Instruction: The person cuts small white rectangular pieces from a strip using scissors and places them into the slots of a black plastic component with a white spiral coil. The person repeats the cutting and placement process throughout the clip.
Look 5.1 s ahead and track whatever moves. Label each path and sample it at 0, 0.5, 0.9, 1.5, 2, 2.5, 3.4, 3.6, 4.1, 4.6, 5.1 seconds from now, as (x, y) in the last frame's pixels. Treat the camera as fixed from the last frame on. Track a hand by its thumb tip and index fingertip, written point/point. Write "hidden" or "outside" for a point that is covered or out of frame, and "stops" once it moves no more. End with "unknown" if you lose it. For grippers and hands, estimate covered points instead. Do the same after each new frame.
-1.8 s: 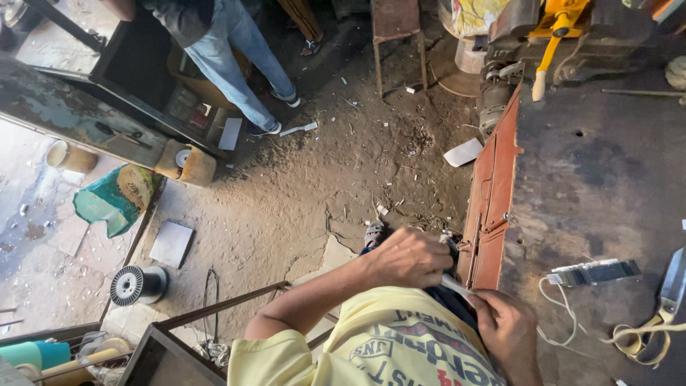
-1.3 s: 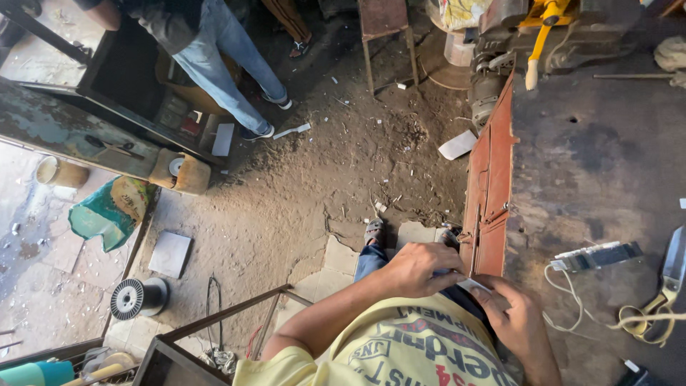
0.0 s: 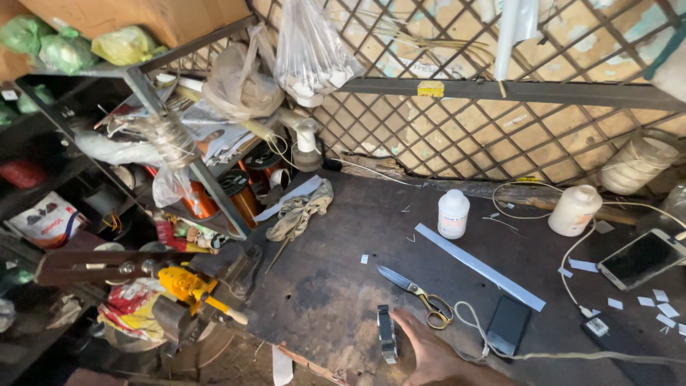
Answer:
brass-handled scissors: (416, 289) (416, 289) (416, 289) (416, 289) (414, 322) outside outside outside outside stops
short white strip: hidden outside outside (365, 379) (382, 366) (374, 374) (371, 383) stops
black slotted component: (386, 333) (393, 335) (380, 298) (362, 297) (362, 297) hidden hidden hidden hidden hidden hidden
right hand: outside/(395, 311) (397, 368)/(396, 312) (382, 327)/(393, 280) (421, 344)/(424, 314) (421, 336)/(418, 326) outside outside outside outside stops

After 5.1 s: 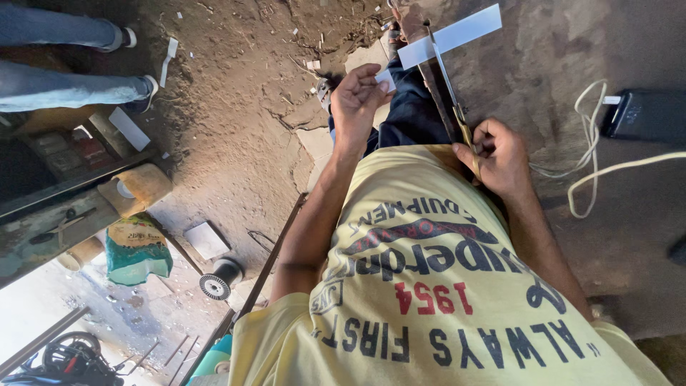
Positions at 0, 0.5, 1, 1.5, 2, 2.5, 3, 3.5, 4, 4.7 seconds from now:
brass-handled scissors: (458, 112) (457, 114) (456, 114) (456, 138) (448, 127) (452, 129) (470, 122) (463, 123) (462, 125) (448, 126)
short white strip: (450, 35) (449, 38) (450, 38) (445, 37) (452, 40) (455, 41) (470, 31) (452, 40) (446, 44) (445, 41)
small white rectangular piece: (385, 80) (402, 61) (408, 58) (410, 54) (415, 58) (419, 58) (413, 59) stops
left hand: (383, 83)/(377, 65) (398, 64)/(391, 47) (401, 63)/(399, 52) (403, 60)/(401, 46) (408, 63)/(406, 50) (413, 63)/(411, 51) (412, 78)/(424, 59) (402, 65)/(396, 49) stops
right hand: (455, 146)/(476, 150) (454, 147)/(476, 151) (453, 146)/(463, 161) (470, 172)/(479, 189) (448, 155)/(468, 176) (443, 164)/(459, 176) (462, 154)/(475, 173) (457, 154)/(471, 173) (468, 156)/(470, 173) (458, 151)/(459, 173)

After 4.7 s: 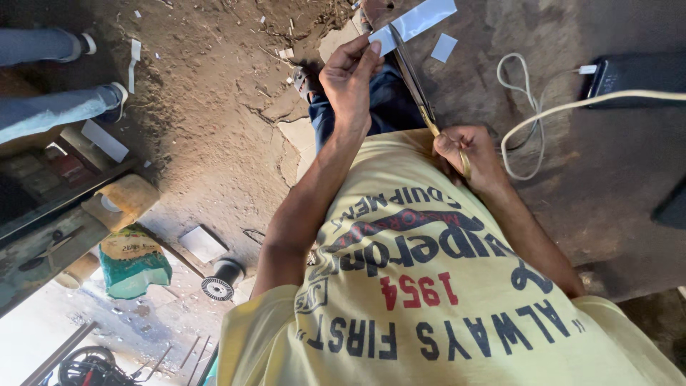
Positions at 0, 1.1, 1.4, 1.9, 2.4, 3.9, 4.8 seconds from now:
brass-handled scissors: (426, 114) (452, 97) (439, 104) (434, 106) (444, 110) (442, 101) (430, 112)
short white strip: (415, 21) (412, 15) (409, 20) (405, 25) (404, 25) (414, 7) (398, 29)
small white rectangular piece: (381, 41) (427, 47) (407, 45) (377, 41) (377, 41) hidden (377, 44)
small white rectangular piece: hidden hidden hidden hidden hidden (458, 56) (453, 70)
left hand: (374, 47)/(370, 37) (414, 53)/(418, 32) (373, 68)/(380, 58) (373, 46)/(365, 31) (371, 45)/(366, 32) (409, 50)/(417, 35) (372, 48)/(368, 37)
right hand: (438, 138)/(441, 160) (445, 135)/(456, 150) (441, 135)/(454, 157) (435, 138)/(450, 156) (461, 143)/(453, 158) (438, 137)/(449, 153) (433, 142)/(444, 159)

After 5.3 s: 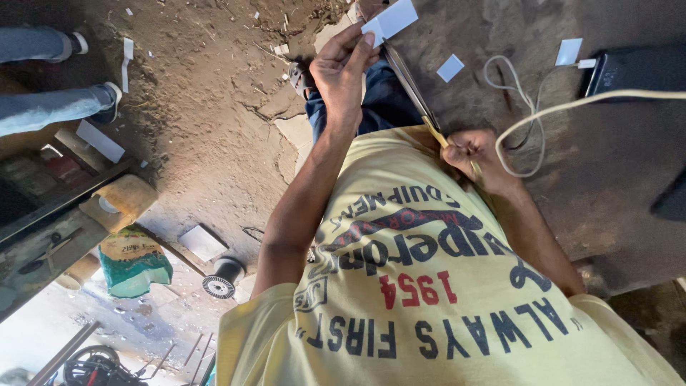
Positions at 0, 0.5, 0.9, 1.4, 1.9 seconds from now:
brass-handled scissors: (429, 121) (420, 106) (424, 106) (439, 102) (426, 109)
short white strip: (396, 18) (400, 19) (407, 11) (411, 9) (395, 27)
left hand: (366, 38)/(363, 25) (372, 38)/(368, 25) (375, 37)/(371, 25) (387, 57)/(397, 36) (374, 44)/(366, 28)
right hand: (446, 148)/(450, 166) (422, 141)/(444, 157) (418, 144)/(435, 155) (433, 134)/(447, 152) (427, 143)/(438, 158)

